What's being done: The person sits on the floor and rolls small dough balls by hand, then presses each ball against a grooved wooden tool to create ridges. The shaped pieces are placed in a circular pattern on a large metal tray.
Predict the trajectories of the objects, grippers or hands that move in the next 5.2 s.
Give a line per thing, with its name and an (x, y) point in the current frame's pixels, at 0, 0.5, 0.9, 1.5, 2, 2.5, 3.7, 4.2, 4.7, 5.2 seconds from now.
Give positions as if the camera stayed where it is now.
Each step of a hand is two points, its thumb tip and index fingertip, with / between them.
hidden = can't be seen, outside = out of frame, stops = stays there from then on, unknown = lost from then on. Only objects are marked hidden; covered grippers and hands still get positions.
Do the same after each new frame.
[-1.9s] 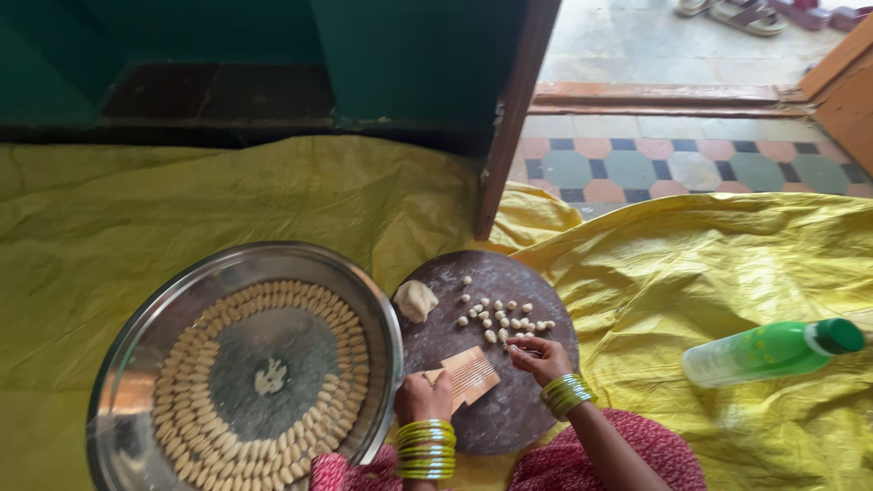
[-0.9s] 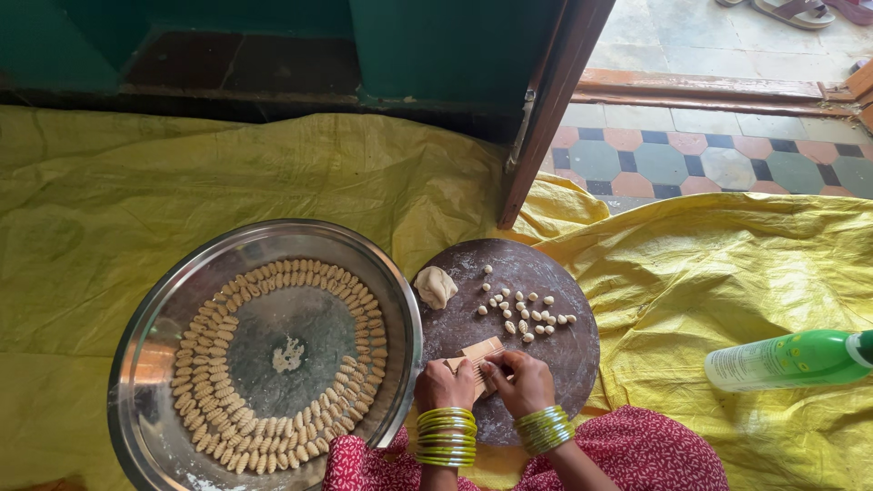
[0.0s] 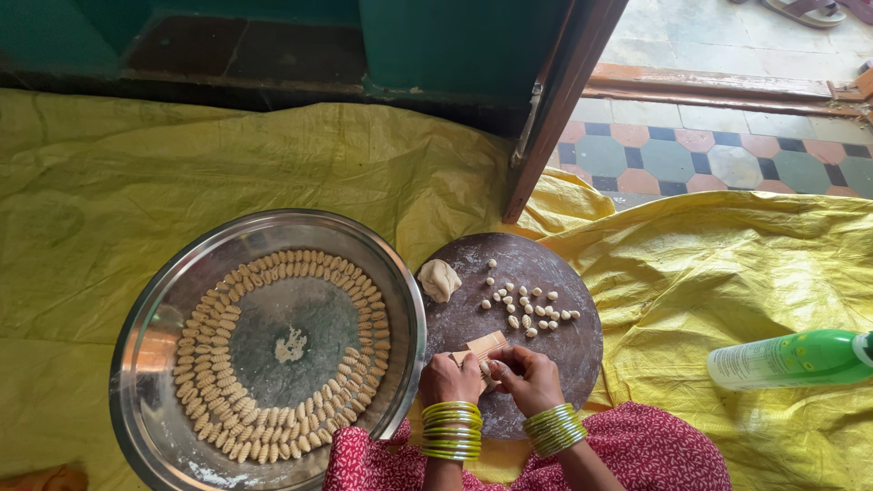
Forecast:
right hand: (492, 365)/(491, 360) (489, 368)/(484, 364) (483, 368)/(501, 369) (485, 360)/(510, 372) (489, 357)/(502, 371) (489, 355)/(504, 367) (497, 355)/(500, 355) (509, 355)/(505, 356) (493, 357)/(507, 356) (495, 353)/(503, 355)

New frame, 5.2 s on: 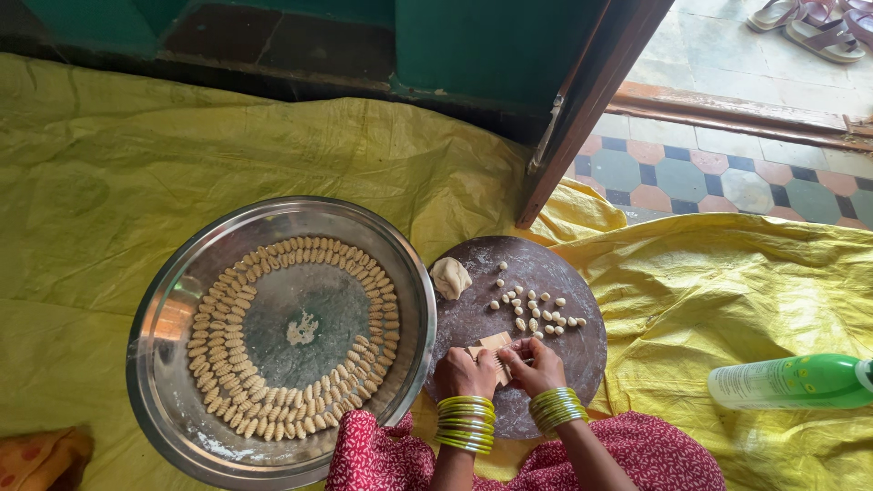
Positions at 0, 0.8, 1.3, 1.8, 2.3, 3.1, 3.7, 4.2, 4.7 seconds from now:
small dough piece: (501, 356) (527, 350) stops
small dough ball: (581, 322) (569, 323) (564, 321) (558, 319) stops
right hand: (503, 351)/(510, 353) (575, 325)/(577, 330) (551, 327)/(547, 331) (540, 343)/(545, 339) (551, 321)/(544, 318) (561, 316)/(550, 310) (562, 319)/(558, 306) (566, 315)/(560, 309) (570, 316)/(564, 307)

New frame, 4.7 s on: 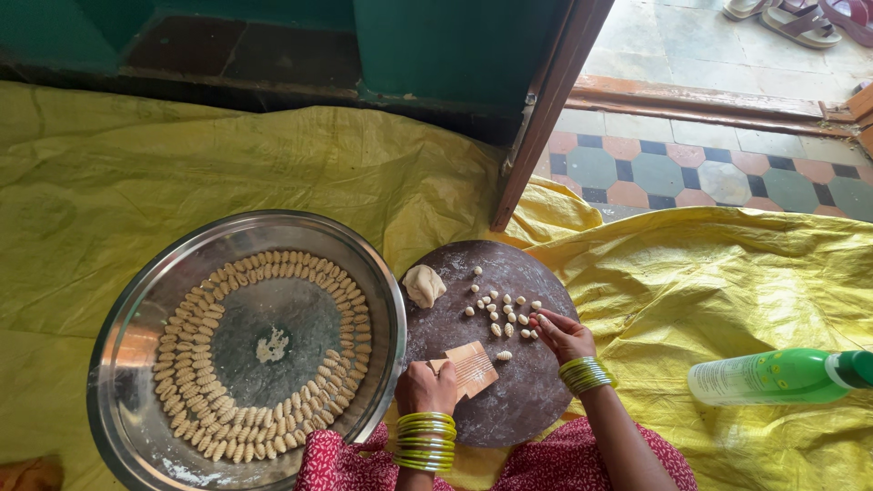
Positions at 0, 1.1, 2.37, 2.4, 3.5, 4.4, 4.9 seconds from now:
right hand: (546, 318)/(540, 309) (544, 326)/(541, 316) (550, 320)/(547, 316) (550, 319)/(547, 316) (550, 325)/(547, 317) (551, 317)/(540, 311) (532, 331)/(530, 333)

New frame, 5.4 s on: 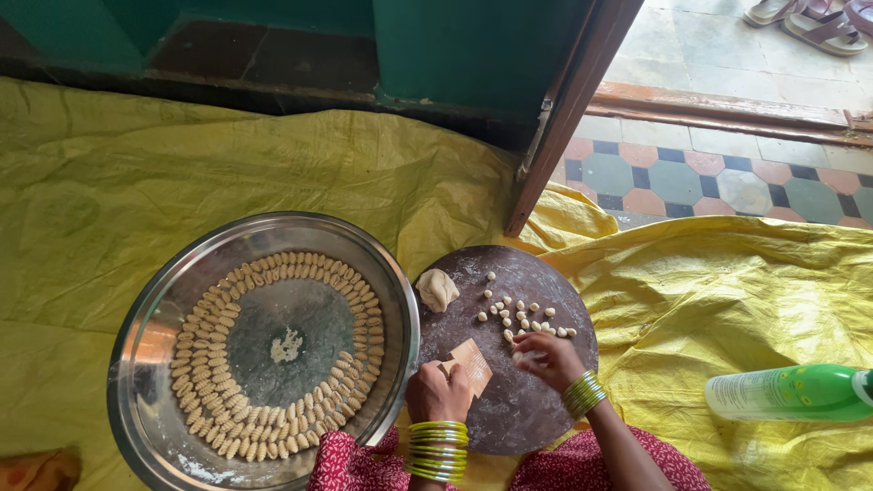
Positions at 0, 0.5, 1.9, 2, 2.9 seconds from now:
left hand: (456, 363)/(453, 381) (457, 366)/(450, 380) (477, 355)/(468, 392) (479, 359)/(469, 391) (465, 371)/(463, 393)
right hand: (517, 364)/(515, 355) (546, 334)/(538, 328) (550, 332)/(537, 329) (544, 337)/(538, 328) (548, 336)/(543, 321)

